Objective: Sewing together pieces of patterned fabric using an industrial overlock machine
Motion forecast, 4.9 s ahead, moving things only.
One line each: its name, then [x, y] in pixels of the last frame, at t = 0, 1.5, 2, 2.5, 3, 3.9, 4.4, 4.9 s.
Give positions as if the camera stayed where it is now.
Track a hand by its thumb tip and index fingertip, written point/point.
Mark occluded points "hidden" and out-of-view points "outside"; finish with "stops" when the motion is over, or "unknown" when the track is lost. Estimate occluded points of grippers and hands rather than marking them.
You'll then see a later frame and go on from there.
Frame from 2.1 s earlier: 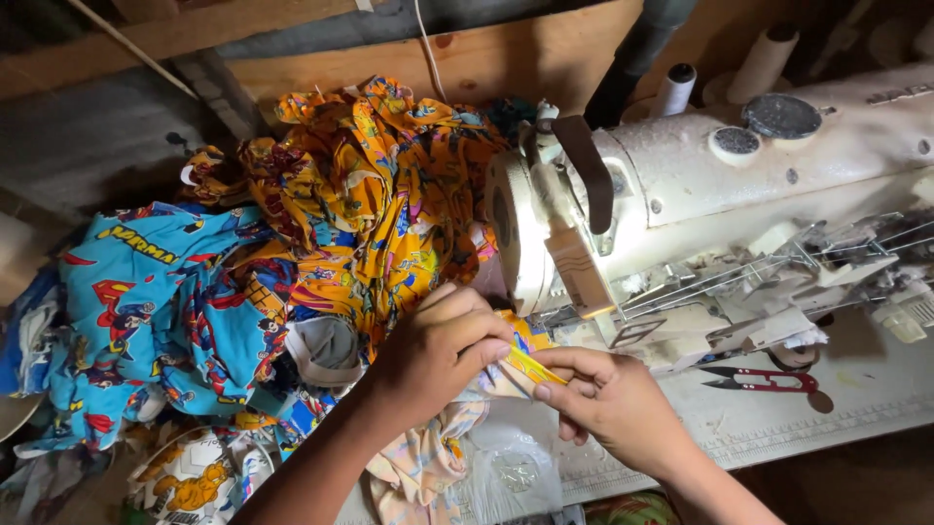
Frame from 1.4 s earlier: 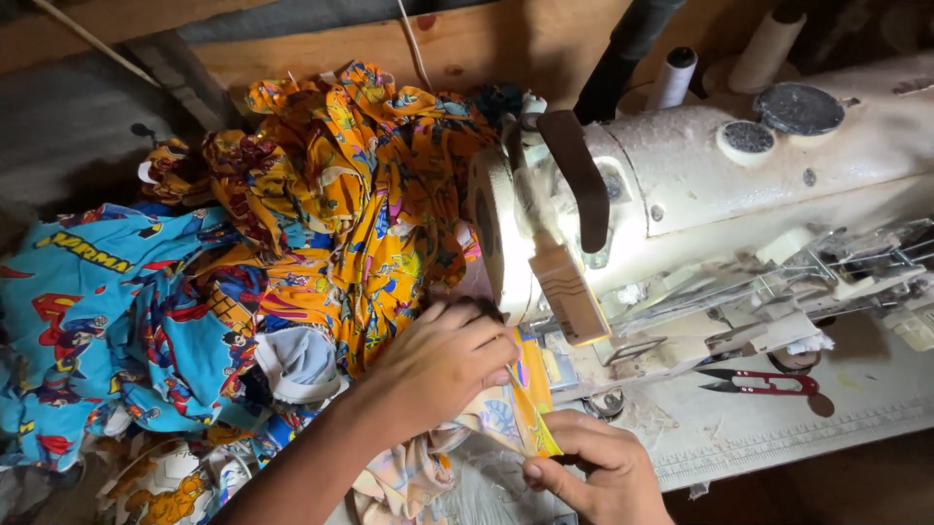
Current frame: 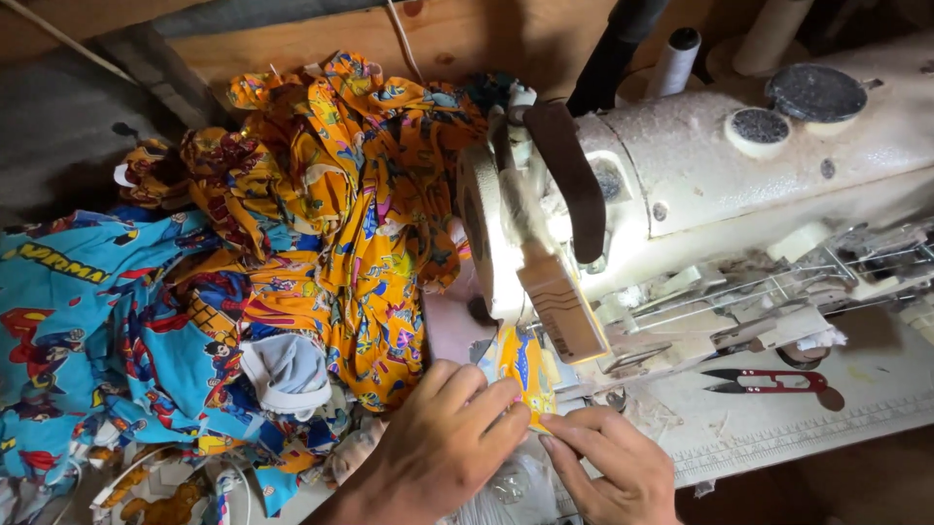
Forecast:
orange patterned garment with pale reverse side: [518, 379] [385, 428] [380, 411] [381, 416] [411, 380] [350, 452] [349, 458] [364, 486]
red thread snips: [769, 381] [769, 381] [769, 381] [769, 381] [769, 381] [468, 365] [525, 440] [526, 515]
left hand: [531, 411]/[510, 421] [497, 316]/[486, 323] [488, 300]/[482, 293] [492, 298]/[483, 309] [395, 297]/[390, 287] [431, 380]/[422, 402] [430, 436]/[423, 452] [508, 483]/[507, 466]

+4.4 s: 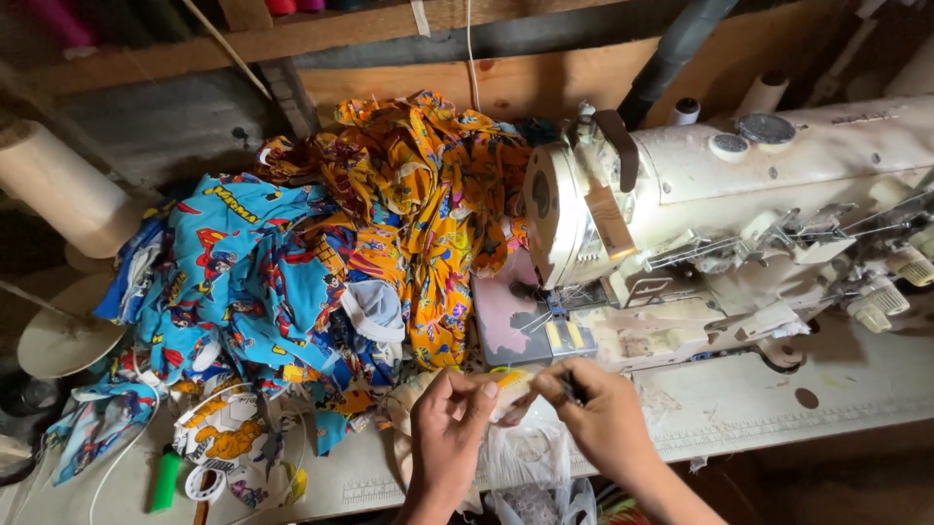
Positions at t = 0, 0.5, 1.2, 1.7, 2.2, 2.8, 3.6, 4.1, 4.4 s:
orange patterned garment with pale reverse side: [412, 411] [432, 425] [446, 433] [441, 436] [441, 439] [452, 437] [462, 423] [465, 425] [423, 446]
red thread snips: [572, 388] [580, 424] [592, 408] [618, 414] [628, 429] [589, 427] [701, 385] [710, 393] [710, 393]
left hand: [491, 386]/[482, 402] [562, 412]/[559, 403] [533, 385]/[546, 392] [522, 382]/[540, 388] [543, 404]/[545, 403] [535, 418]/[549, 429] outside/[524, 523] [431, 418]/[452, 397] [360, 422]/[359, 403]
right hand: [539, 383]/[540, 395] [550, 418]/[553, 418] [575, 408]/[591, 386] [601, 420]/[617, 394] [605, 436]/[620, 411] [576, 432]/[594, 416] [685, 403]/[685, 390] outside [462, 504]/[485, 505]

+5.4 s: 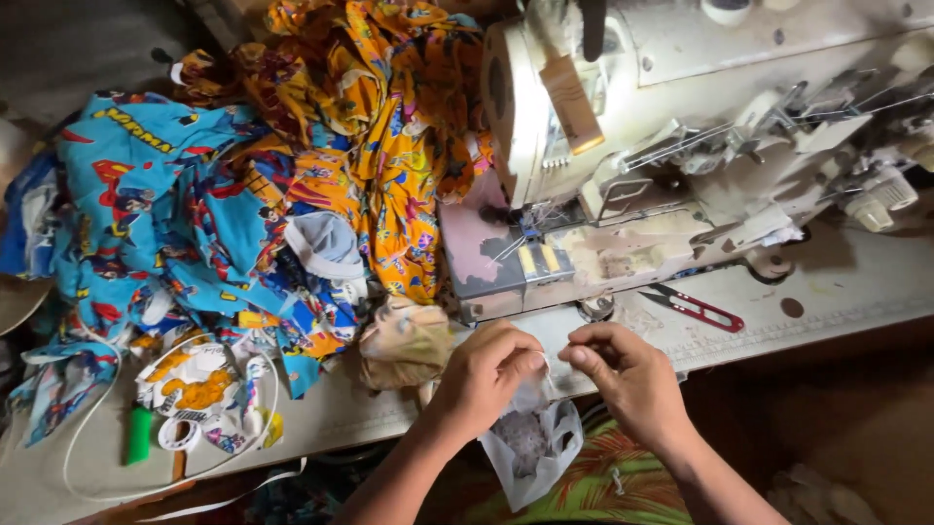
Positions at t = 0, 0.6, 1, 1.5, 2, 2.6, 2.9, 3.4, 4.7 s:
orange patterned garment with pale reverse side: [416, 353] [423, 353] [461, 368] [464, 371] [463, 372] [454, 374] [453, 373] [474, 338] [479, 295]
left hand: [542, 355]/[537, 358] [553, 361]/[530, 366] [475, 364]/[483, 361] [517, 438]/[514, 414] [502, 417]/[511, 399] [505, 430]/[504, 406] [488, 422]/[488, 406] [480, 225]/[476, 236] [500, 195]/[495, 189]
right hand: [565, 362]/[564, 345] [556, 375]/[561, 380] [580, 358]/[564, 386] [567, 419]/[552, 410] [552, 455]/[548, 420] [540, 442]/[534, 410] [551, 425]/[544, 402] [517, 311]/[511, 348] [538, 285]/[546, 273]

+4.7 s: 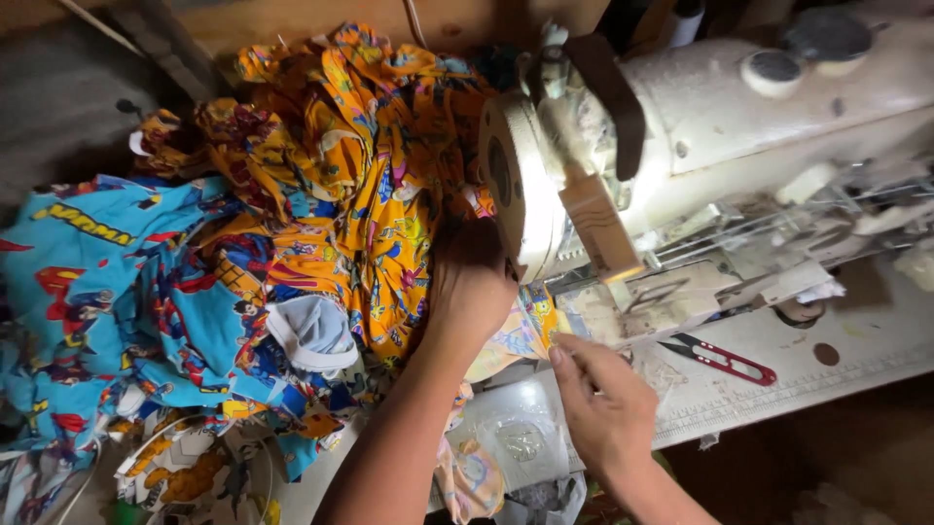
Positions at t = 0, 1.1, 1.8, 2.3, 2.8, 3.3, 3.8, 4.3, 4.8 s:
orange patterned garment with pale reverse side: [489, 365] [459, 344] [468, 352] [467, 358] [452, 444] [485, 377] [474, 357] [534, 317] [535, 357]
left hand: [506, 251]/[500, 246] [510, 269]/[498, 272] [500, 279]/[469, 282] [507, 281]/[506, 279] [540, 330]/[522, 337] [524, 339]/[504, 325] [490, 291]/[491, 294] [561, 363]/[530, 365] [536, 352]/[523, 355]
right hand: [554, 355]/[562, 340] [553, 350]/[547, 316] [579, 326]/[554, 326] [558, 334]/[556, 340] [528, 357]/[538, 371] [546, 386]/[553, 405] [541, 368]/[533, 368] [541, 378]/[542, 390] [540, 399]/[536, 388]

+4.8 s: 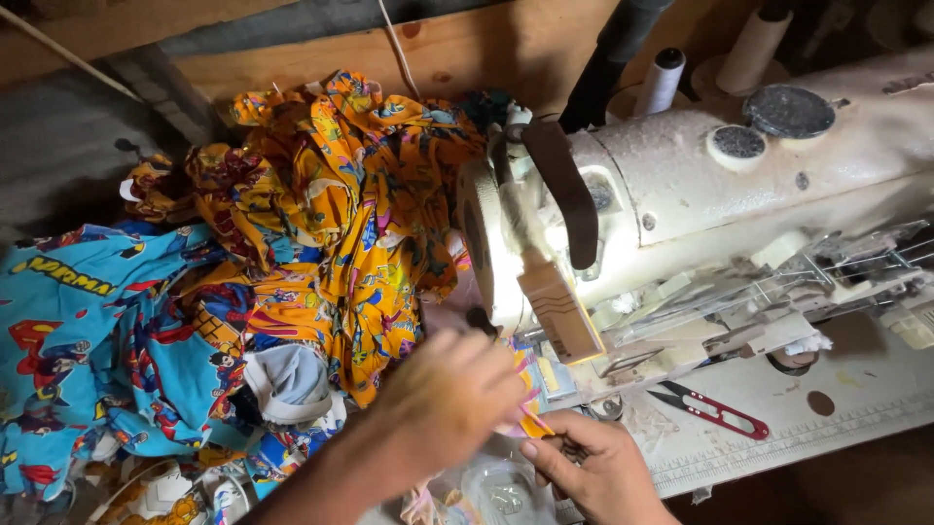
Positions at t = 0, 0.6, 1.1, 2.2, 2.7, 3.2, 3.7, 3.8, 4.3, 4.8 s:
orange patterned garment with pale reverse side: [520, 408] [523, 380] [521, 383] [450, 502] [458, 511] [436, 465] [423, 440] [427, 425] [424, 445] [399, 478]
red thread snips: [712, 410] [712, 410] [712, 410] [712, 410] [712, 410] [712, 410] [700, 413] [686, 412] [448, 396] [518, 464]
left hand: [518, 407]/[505, 410] [521, 406]/[507, 419] [525, 407]/[503, 420] [505, 330]/[488, 360] [497, 320]/[488, 317] [462, 310]/[458, 311] [398, 420]/[394, 402] [482, 445]/[426, 418] [413, 427]/[429, 432] [441, 502]/[447, 524]
right hand: [526, 451]/[523, 439] [532, 429]/[529, 414] [546, 435]/[540, 419] [910, 398]/[896, 383] unknown

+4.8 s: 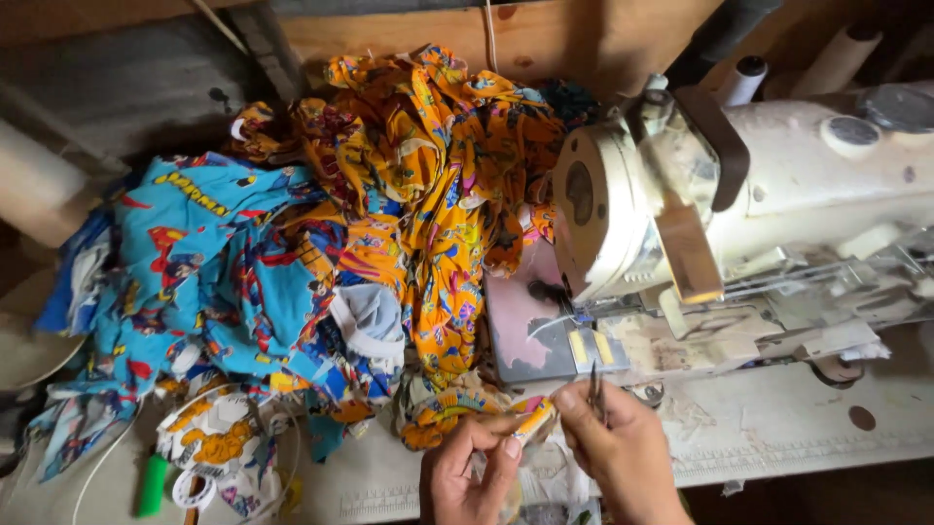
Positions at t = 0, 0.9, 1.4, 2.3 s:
orange patterned garment with pale reverse side: [467, 416] [473, 470] [474, 470] [483, 478]
red thread snips: [597, 404] [631, 518] [609, 509] [648, 516]
left hand: [514, 435]/[512, 459] [544, 446]/[552, 446] [548, 469]/[558, 468] [586, 506]/[562, 464]
right hand: [558, 397]/[558, 416] [603, 489]/[634, 472] [580, 474]/[607, 459] [601, 479]/[606, 522]

